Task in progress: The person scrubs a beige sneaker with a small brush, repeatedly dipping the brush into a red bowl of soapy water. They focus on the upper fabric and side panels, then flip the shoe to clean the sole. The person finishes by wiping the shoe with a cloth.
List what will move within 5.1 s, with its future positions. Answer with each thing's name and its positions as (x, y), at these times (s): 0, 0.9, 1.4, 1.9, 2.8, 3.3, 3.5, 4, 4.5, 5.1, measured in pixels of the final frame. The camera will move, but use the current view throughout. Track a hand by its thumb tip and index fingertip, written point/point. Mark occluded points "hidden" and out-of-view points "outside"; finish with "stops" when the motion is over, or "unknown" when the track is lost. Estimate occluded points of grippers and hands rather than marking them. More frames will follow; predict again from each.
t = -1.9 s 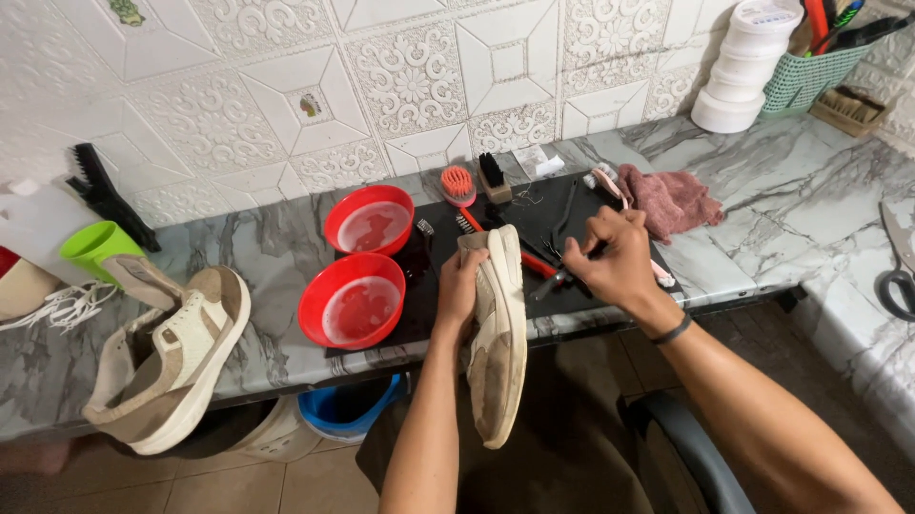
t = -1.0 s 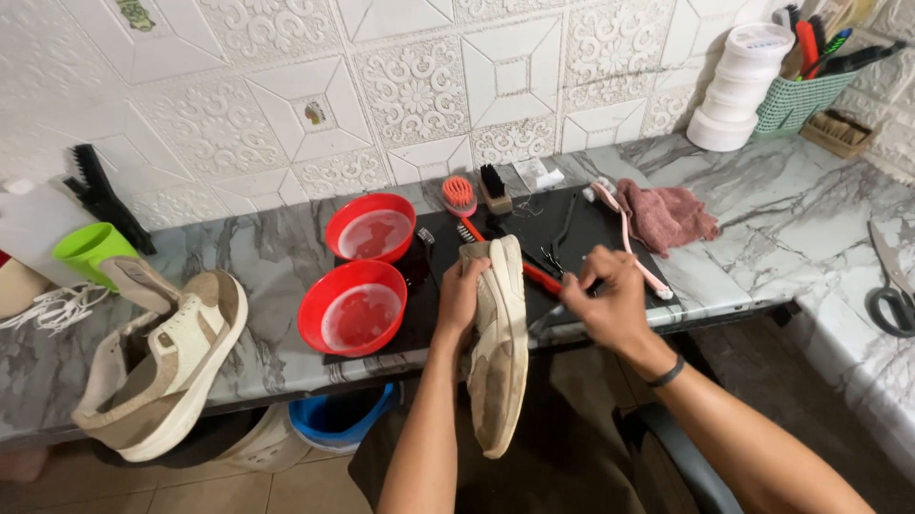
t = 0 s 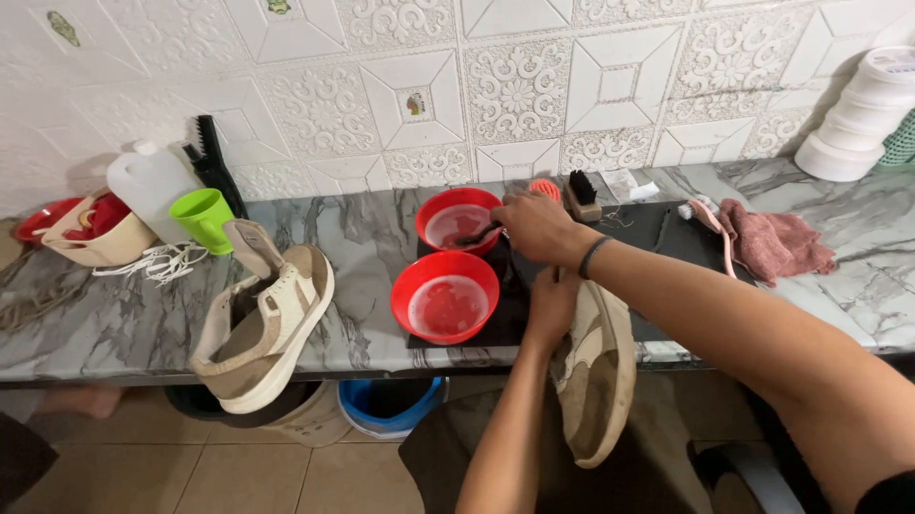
beige and white sneaker: (593, 357) (585, 353) (582, 356) (580, 357) (579, 356) (580, 355) (582, 357) (574, 353) (574, 350) (576, 358)
small black scrubbing brush: (486, 233) (634, 262) (630, 304) (625, 373) (632, 381) (638, 357) (657, 324) (644, 352) (634, 357) (630, 380)
left hand: (573, 257)/(580, 256) (583, 261)/(576, 262) (578, 262)/(576, 276) (578, 263)/(579, 274) (577, 261)/(578, 271) (577, 264)/(573, 268) stops
right hand: (511, 230)/(501, 225) (629, 244)/(651, 243) (617, 276)/(648, 274) (600, 337)/(639, 339) (606, 343)/(650, 347) (623, 318)/(660, 329) (653, 289)/(686, 302) (650, 323)/(673, 336) (621, 317)/(660, 328) (610, 349)/(646, 354)

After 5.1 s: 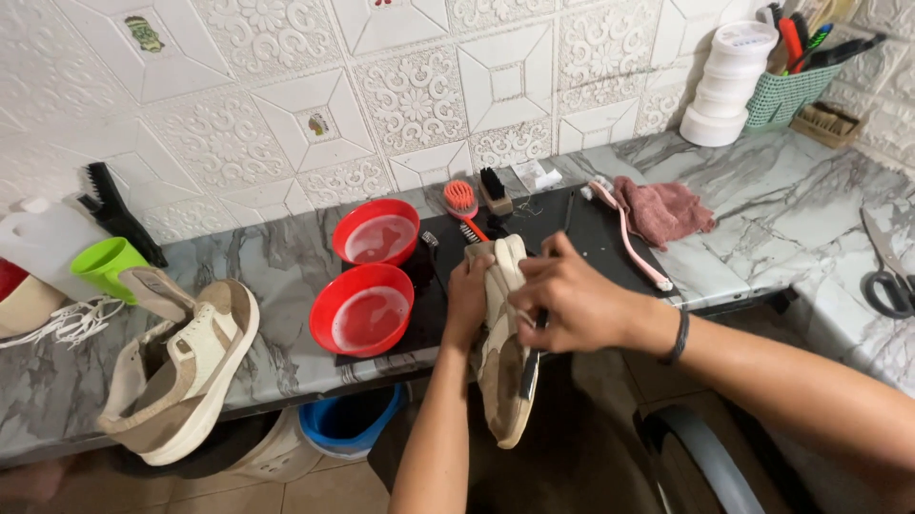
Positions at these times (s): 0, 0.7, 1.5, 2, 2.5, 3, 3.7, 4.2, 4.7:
beige and white sneaker: (506, 343) (511, 339) (518, 338) (531, 338) (535, 340) (523, 340) (513, 341) stops
small black scrubbing brush: (533, 354) (542, 303) (489, 236) (403, 233) (379, 305) (517, 270) (529, 330) (535, 364) (538, 338)
right hand: (512, 329)/(545, 327) (529, 279)/(558, 279) (476, 204)/(514, 206) (432, 230)/(421, 222) (397, 289)/(391, 292) (504, 247)/(532, 240) (502, 306)/(537, 299) (507, 340)/(544, 334) (511, 315)/(550, 309)

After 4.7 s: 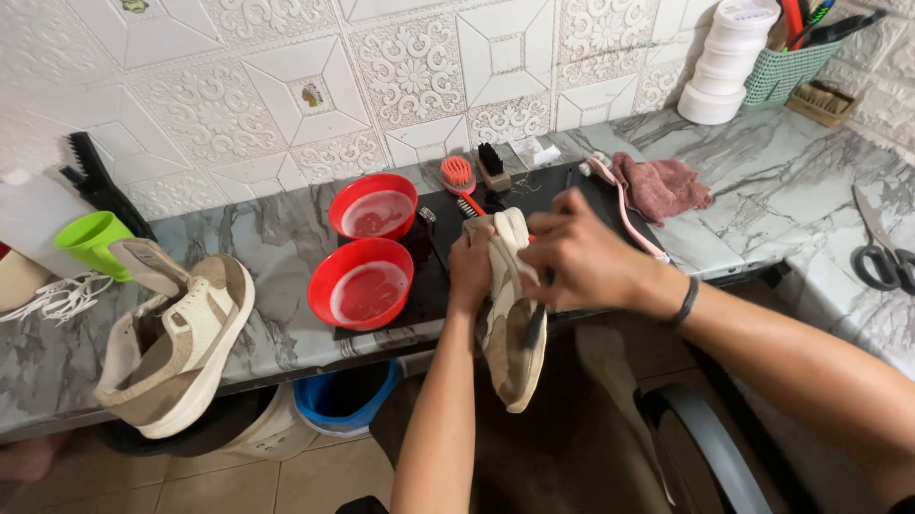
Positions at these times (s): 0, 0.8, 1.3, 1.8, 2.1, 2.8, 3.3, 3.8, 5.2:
small black scrubbing brush: (540, 307) (547, 312) (542, 352) (585, 288) (580, 288) (565, 335) (592, 290) (581, 299) (530, 385)
right hand: (514, 285)/(552, 279) (523, 283)/(567, 281) (516, 321)/(558, 320) (590, 247)/(622, 263) (586, 252)/(614, 273) (573, 301)/(598, 322) (604, 260)/(624, 278) (586, 265)/(609, 281) (508, 352)/(541, 355)

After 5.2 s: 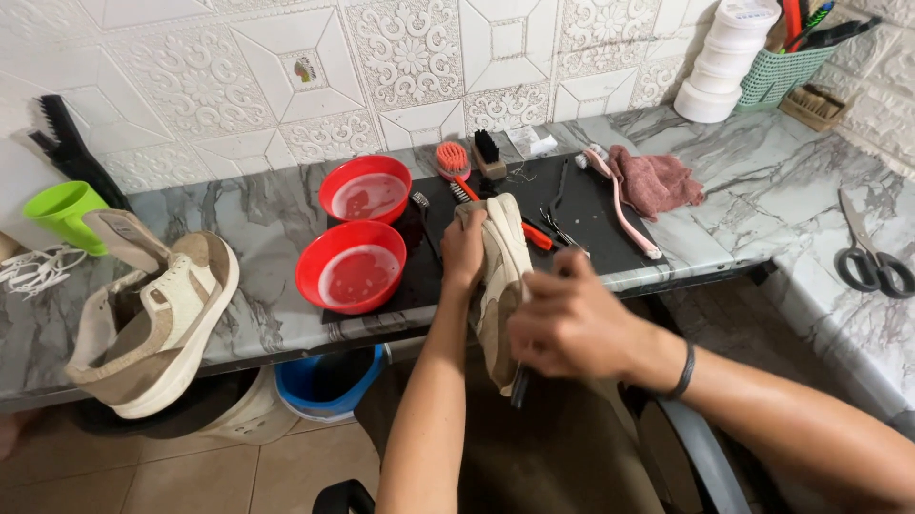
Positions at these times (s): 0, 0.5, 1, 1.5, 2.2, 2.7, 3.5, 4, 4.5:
beige and white sneaker: (500, 294) (513, 293) (529, 295) (524, 295) (510, 293) (499, 292) (496, 288) (510, 293) (494, 284)
small black scrubbing brush: (523, 373) (518, 205) (404, 199) (384, 254) (558, 293) (528, 351) (535, 338) (542, 267) (531, 361)
left hand: (484, 208)/(476, 212) (486, 210)/(478, 218) (473, 215)/(490, 225) (475, 208)/(478, 218) stops
right hand: (503, 339)/(535, 343) (514, 184)/(548, 182) (434, 202)/(424, 188) (405, 238)/(401, 239) (548, 253)/(584, 261) (503, 328)/(535, 325) (503, 310)/(534, 307) (522, 237)/(556, 232) (496, 339)/(525, 328)

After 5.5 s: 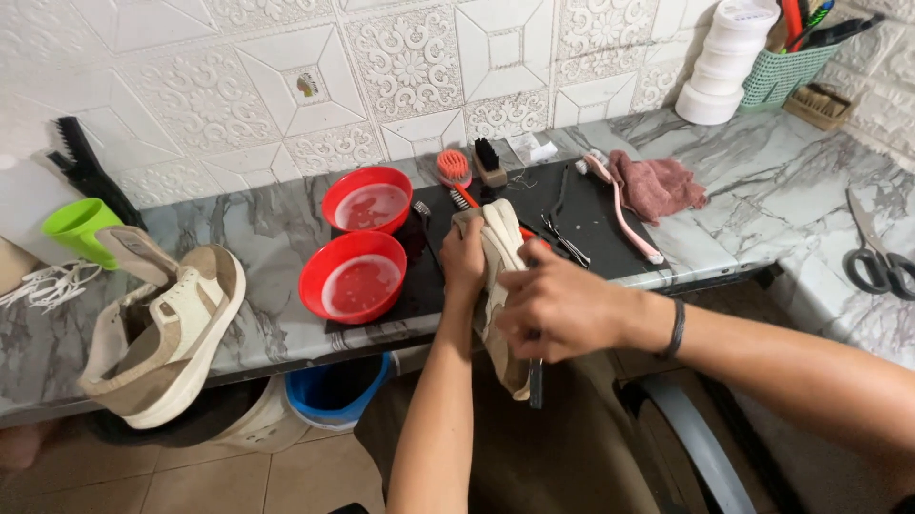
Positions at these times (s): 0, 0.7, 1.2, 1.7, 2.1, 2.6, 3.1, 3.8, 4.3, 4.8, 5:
beige and white sneaker: (500, 293) (504, 300) (498, 301) (495, 303) (495, 303) (496, 305) (525, 299) (518, 265) (504, 268) (502, 274) (494, 269)
small black scrubbing brush: (536, 367) (585, 276) (560, 324) (579, 304) (550, 340) (590, 279) (666, 264) (502, 170) (393, 198) (371, 230) (474, 187)
left hand: (480, 216)/(470, 221) (481, 219)/(471, 221) (476, 218)/(468, 220) (478, 219)/(470, 221) (479, 219)/(471, 219) (478, 220)/(472, 222) (505, 199)/(482, 203) (540, 247)/(498, 217) (528, 262)/(508, 247) (516, 278)/(498, 266) (505, 296)/(491, 255)
right hand: (499, 350)/(532, 340) (583, 245)/(611, 266) (563, 296)/(587, 310) (583, 272)/(610, 298) (559, 300)/(584, 327) (602, 250)/(627, 272) (689, 280)/(680, 265) (532, 178)/(514, 160) (416, 195)/(409, 187) (405, 213)/(392, 211) (512, 182)/(495, 170)

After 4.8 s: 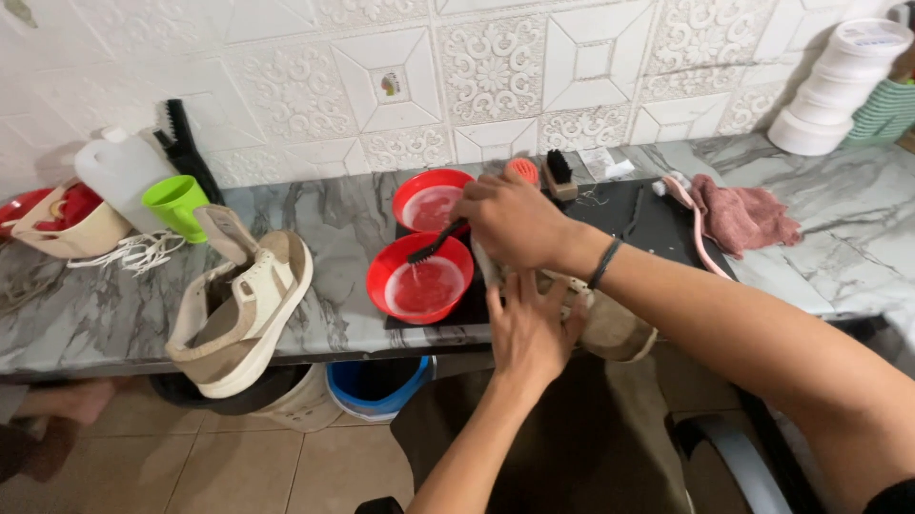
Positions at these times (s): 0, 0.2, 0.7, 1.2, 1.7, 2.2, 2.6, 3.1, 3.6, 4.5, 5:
small black scrubbing brush: (440, 238) (551, 204) (705, 310) (666, 338) (663, 330) (673, 310) (655, 341) (693, 306) (656, 352) (706, 304) (669, 324)
left hand: (585, 302)/(565, 286) (570, 319)/(559, 275) (624, 292)/(583, 243) (604, 297)/(568, 243) (606, 299)/(568, 243) (605, 301)/(570, 243) (604, 301)/(572, 244) (611, 300)/(575, 246) (611, 303)/(576, 246) (604, 307)/(573, 249) (601, 308)/(567, 248)
right hand: (475, 224)/(463, 221) (592, 203)/(575, 189) (700, 283)/(733, 299) (655, 299)/(693, 322) (660, 292)/(693, 311) (672, 273)/(707, 291) (651, 303)/(680, 321) (699, 274)/(731, 294) (659, 317)/(684, 343) (715, 270)/(741, 292) (675, 292)/(698, 313)

